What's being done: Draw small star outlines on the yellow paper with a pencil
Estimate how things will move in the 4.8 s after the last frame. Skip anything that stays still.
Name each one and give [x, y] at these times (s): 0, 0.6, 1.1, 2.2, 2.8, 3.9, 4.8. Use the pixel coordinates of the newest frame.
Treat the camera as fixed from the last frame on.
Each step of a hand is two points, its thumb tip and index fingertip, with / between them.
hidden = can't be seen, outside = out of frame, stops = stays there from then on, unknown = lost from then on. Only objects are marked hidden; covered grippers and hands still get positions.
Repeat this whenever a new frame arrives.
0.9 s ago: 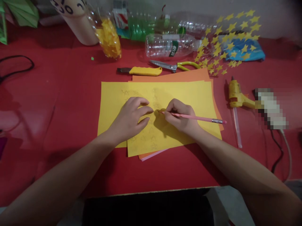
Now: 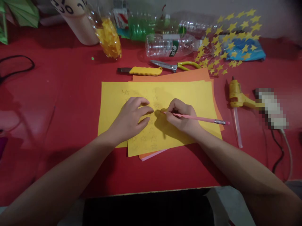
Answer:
pink pencil: [196, 118] [193, 122] [191, 123] [196, 117] [191, 119] [192, 117] [196, 116]
left hand: [149, 116]/[152, 113] [149, 115]/[152, 113] [148, 115]/[152, 114] [144, 113]/[152, 112] stops
right hand: [167, 114]/[172, 115] [164, 118]/[169, 119] [163, 119]/[168, 121] [165, 116]/[169, 116] [162, 118]/[168, 120] [163, 113]/[168, 115] [166, 117]/[173, 117]

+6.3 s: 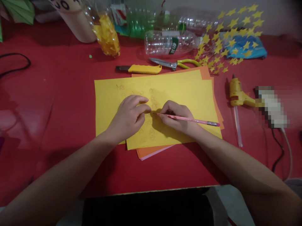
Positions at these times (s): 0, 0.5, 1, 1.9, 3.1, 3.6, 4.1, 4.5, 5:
pink pencil: [190, 119] [191, 120] [192, 120] [195, 119] [191, 125] [204, 110] [196, 118] [194, 118] [193, 118]
left hand: [143, 111]/[150, 114] [143, 111]/[150, 114] [143, 111]/[150, 114] [143, 111]/[149, 114] [142, 111]/[149, 114] [153, 122]/[153, 109] [144, 114]/[151, 117] stops
right hand: [160, 116]/[165, 118] [160, 115]/[166, 117] [163, 114]/[169, 116] [167, 114]/[172, 116] [161, 120]/[167, 122] [169, 104]/[173, 110] [165, 119]/[168, 121] [164, 121]/[167, 123] [164, 119]/[169, 121]

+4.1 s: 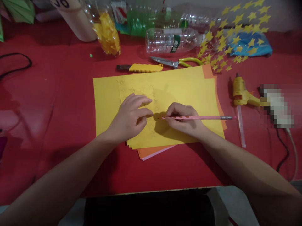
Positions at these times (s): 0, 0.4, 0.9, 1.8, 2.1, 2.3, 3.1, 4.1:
right hand: [166, 119]/[170, 121] [165, 121]/[169, 123] [166, 118]/[170, 121] [166, 116]/[171, 118] [168, 117]/[173, 119] [169, 117]/[174, 119] [170, 119]/[176, 120] [164, 120]/[169, 121]

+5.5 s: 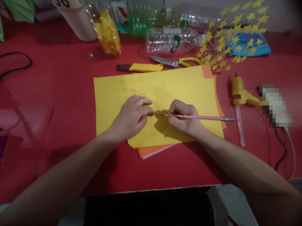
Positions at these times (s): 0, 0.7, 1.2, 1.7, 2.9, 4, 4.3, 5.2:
pink pencil: [199, 117] [199, 121] [196, 123] [209, 104] [196, 117] [197, 117] [199, 115] [198, 118]
left hand: [145, 112]/[152, 116] [145, 112]/[152, 115] [145, 112]/[152, 117] [147, 112]/[154, 110] stops
right hand: [170, 115]/[175, 118] [169, 118]/[173, 121] [165, 122]/[169, 125] [172, 101]/[177, 106] [167, 120]/[169, 121] [167, 118]/[170, 119] [169, 119]/[173, 120] [168, 121]/[171, 123]

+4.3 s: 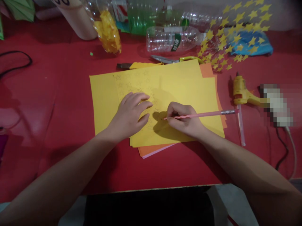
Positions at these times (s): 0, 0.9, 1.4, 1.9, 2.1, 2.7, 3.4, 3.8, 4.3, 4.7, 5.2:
pink pencil: [200, 115] [199, 117] [193, 122] [195, 121] [197, 120] [201, 117] [201, 120] [198, 124] [197, 125] [197, 122] [197, 121]
right hand: [170, 119]/[173, 120] [168, 120]/[172, 122] [164, 121]/[166, 122] [165, 120]/[168, 122] [167, 120]/[170, 121] [169, 118]/[174, 119] [168, 120]/[171, 121] [167, 123]/[170, 125] stops

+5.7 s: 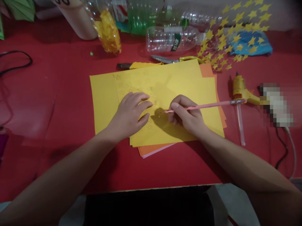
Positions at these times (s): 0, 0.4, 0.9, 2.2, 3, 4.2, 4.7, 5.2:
pink pencil: [206, 106] [200, 121] [196, 121] [198, 121] [201, 121] [194, 126] [198, 124] [201, 123]
right hand: [168, 106]/[172, 112] [167, 122]/[170, 124] [164, 124]/[170, 125] [166, 121]/[171, 122] [170, 123]/[172, 124] [162, 124]/[166, 126] [166, 122]/[171, 124] [168, 121]/[173, 122]

